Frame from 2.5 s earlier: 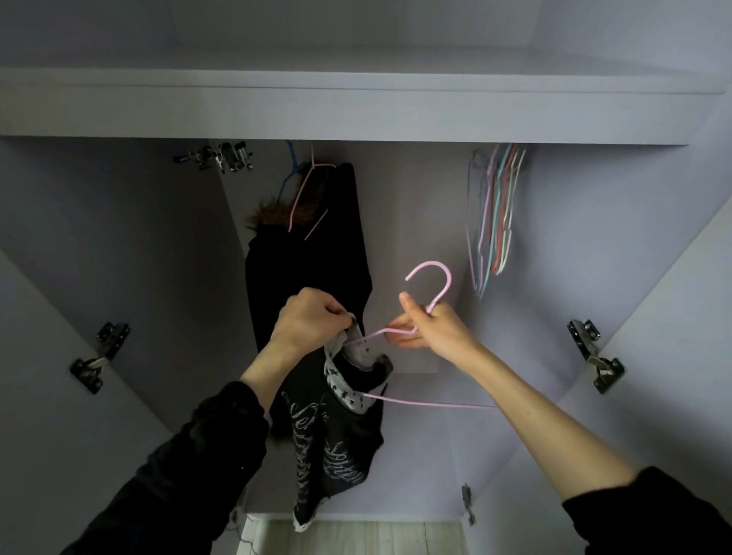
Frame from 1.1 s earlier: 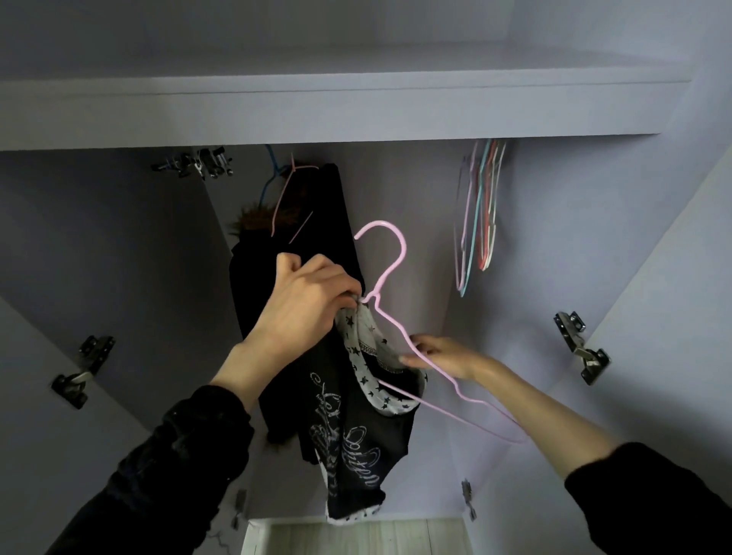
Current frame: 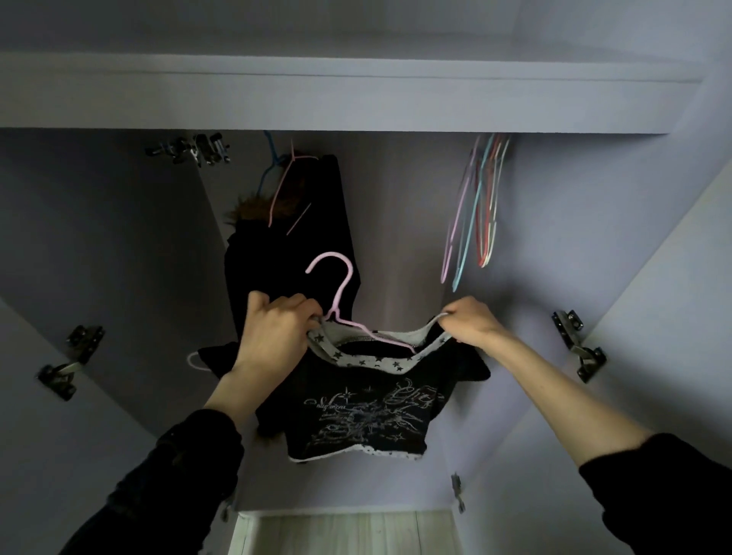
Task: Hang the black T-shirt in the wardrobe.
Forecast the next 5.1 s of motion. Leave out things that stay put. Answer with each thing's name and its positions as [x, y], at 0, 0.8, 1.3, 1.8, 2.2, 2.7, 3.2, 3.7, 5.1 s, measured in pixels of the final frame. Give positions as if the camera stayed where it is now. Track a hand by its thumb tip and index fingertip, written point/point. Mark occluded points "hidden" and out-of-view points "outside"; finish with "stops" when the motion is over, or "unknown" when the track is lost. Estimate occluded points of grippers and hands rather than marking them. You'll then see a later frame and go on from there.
black T-shirt with star-patterned collar: [364, 400] [338, 419] [371, 411] [393, 408] [385, 396] [355, 408] [358, 426] [371, 424] [343, 323]
pink wire hanger: [332, 320] [332, 306] [330, 307] [385, 289] [386, 289] [355, 284] [359, 308] [398, 329] [355, 191]
left hand: [302, 318]/[312, 320] [300, 300]/[311, 305] [310, 307]/[312, 305] [261, 323]/[266, 317] [259, 316]/[255, 290] [268, 317]/[276, 320] [276, 334]/[285, 338] [309, 334]/[317, 333] [256, 192]/[274, 118]
right hand: [448, 324]/[438, 331] [418, 353]/[403, 330] [397, 322]/[396, 324] [438, 318]/[432, 311] [439, 312]/[431, 306] [442, 322]/[440, 310] [446, 344]/[444, 336] [395, 328]/[390, 332] [371, 235]/[360, 210]

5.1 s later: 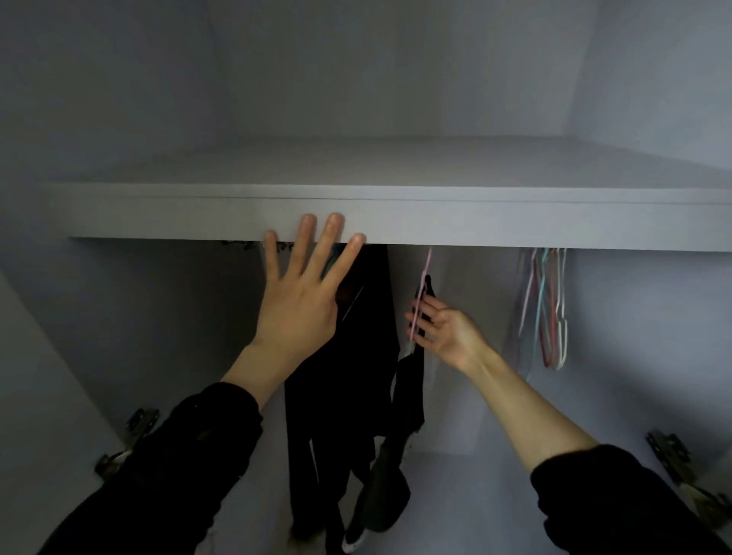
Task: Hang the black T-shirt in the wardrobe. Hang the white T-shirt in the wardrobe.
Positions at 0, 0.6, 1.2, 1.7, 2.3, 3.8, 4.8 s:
black T-shirt with star-patterned collar: [398, 423] [382, 374] [399, 360] [400, 335] stops
pink wire hanger: [421, 292] [394, 267] [409, 260] [410, 252] stops
left hand: [324, 289]/[351, 229] [334, 285]/[350, 226] [343, 290]/[350, 232] [263, 475]/[249, 414] unknown
right hand: [429, 327]/[417, 299] [404, 279]/[395, 254] [416, 277]/[408, 266] [336, 463]/[324, 464] unknown

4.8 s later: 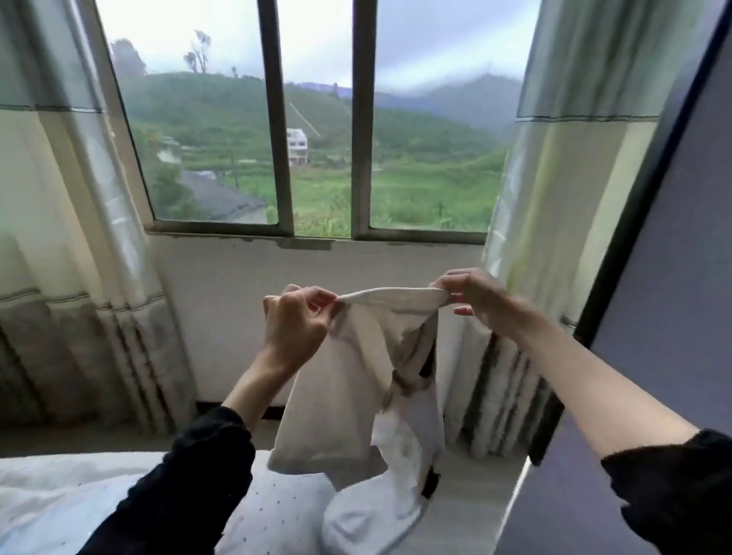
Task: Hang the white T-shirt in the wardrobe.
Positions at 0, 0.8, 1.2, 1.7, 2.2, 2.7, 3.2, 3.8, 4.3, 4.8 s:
white T-shirt with flower print: [366, 400] outside outside outside outside outside outside outside outside outside
left hand: [340, 299]/[340, 299] outside outside outside outside outside outside outside outside outside
right hand: [431, 287]/[430, 295] outside outside outside outside outside outside unknown

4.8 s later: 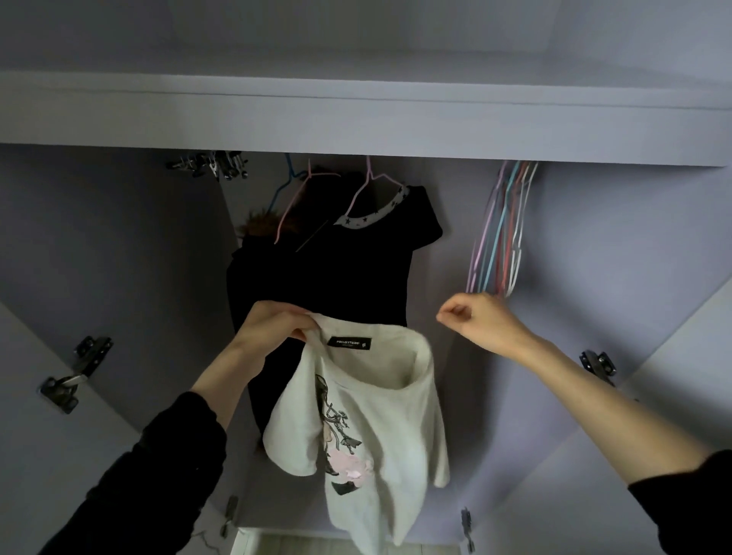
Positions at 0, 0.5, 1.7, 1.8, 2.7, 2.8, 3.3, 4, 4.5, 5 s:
white T-shirt with flower print: [360, 426] [326, 426] [329, 433] [328, 441] [328, 455] [323, 455] [305, 458] [298, 455] [323, 456] [303, 444]
pink wire hanger: [487, 227] [485, 233] [443, 283] [452, 295] [454, 364] [458, 366] [468, 346] [445, 340] [396, 339] [403, 328]
left hand: [309, 328]/[319, 323] [322, 327]/[329, 325] [318, 342]/[324, 339] [317, 346]/[323, 343] [303, 366]/[309, 360] [300, 366]/[304, 359] [276, 365]/[277, 361] [277, 348]/[272, 355] [352, 325]/[355, 327] [342, 324]/[343, 324]
right hand: [438, 315]/[436, 318] [455, 264]/[470, 265] [447, 317]/[440, 298] [451, 329]/[452, 319] [455, 347]/[445, 360] [459, 351]/[449, 361] [464, 333]/[456, 339] [440, 325]/[433, 338] [389, 327]/[386, 336] [399, 313]/[390, 322]

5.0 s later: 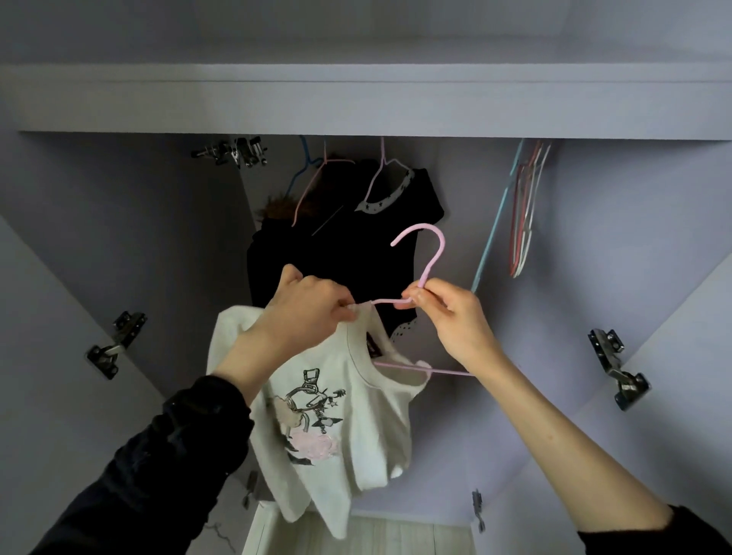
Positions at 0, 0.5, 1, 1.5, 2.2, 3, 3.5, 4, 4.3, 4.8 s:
white T-shirt with flower print: [320, 406] [314, 390] [321, 390] [353, 394] [339, 391] [329, 401] [366, 405] [363, 408] [353, 407] [351, 403]
pink wire hanger: [414, 301] [364, 260] [310, 270] [303, 269] [290, 275] [288, 311] [339, 288] [362, 302] [365, 301] [393, 292]
left hand: [356, 298]/[357, 299] [304, 272]/[309, 275] [257, 296]/[261, 303] [269, 312]/[276, 303] [264, 305]/[271, 296] [255, 325]/[271, 318] [298, 296]/[315, 290] [324, 301]/[337, 297] [295, 315]/[307, 311] [282, 333]/[291, 312]
right hand: [410, 287]/[402, 295] [406, 343]/[407, 344] [442, 348]/[435, 325] [462, 308]/[462, 305] [452, 303]/[451, 305] [443, 320]/[442, 319] [385, 321]/[370, 285] [357, 297]/[368, 309] [361, 295]/[370, 307] [393, 289]/[394, 295]

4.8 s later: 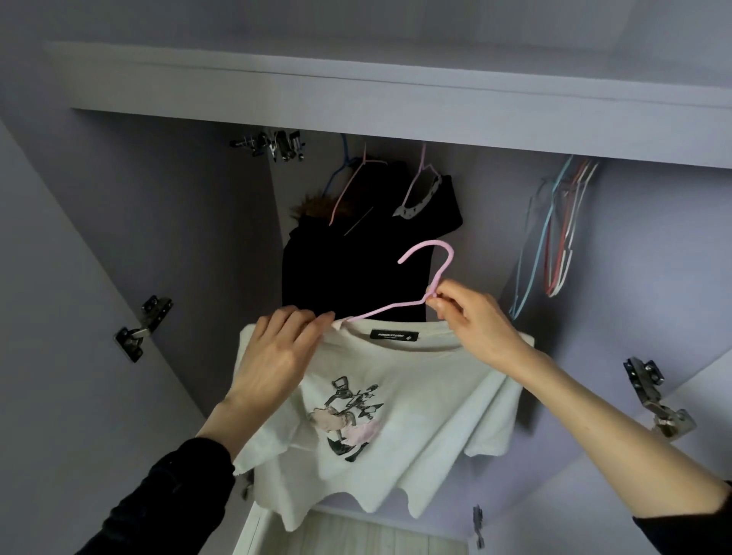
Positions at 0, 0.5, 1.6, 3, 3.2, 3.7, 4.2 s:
black T-shirt with star-patterned collar: [406, 252] [406, 252] [406, 252] [406, 252] [406, 252] [406, 252] [406, 273]
white T-shirt with flower print: [377, 412] [402, 414] [390, 416] [403, 424] [416, 435] [500, 482] [469, 427]
pink wire hanger: [428, 302] [446, 309] [409, 305] [424, 322] [443, 338] [485, 353] [471, 309]
left hand: [311, 334]/[320, 312] [284, 356]/[292, 354] [320, 343]/[338, 323] [363, 331]/[372, 331] [378, 330]/[381, 309] [369, 303]/[379, 257] [383, 257]/[371, 257]
right hand: [428, 299]/[429, 305] [450, 304]/[452, 309] [440, 316]/[438, 304] [427, 325]/[428, 336] [448, 348]/[450, 364] [496, 368]/[495, 373] [470, 319]/[463, 312]

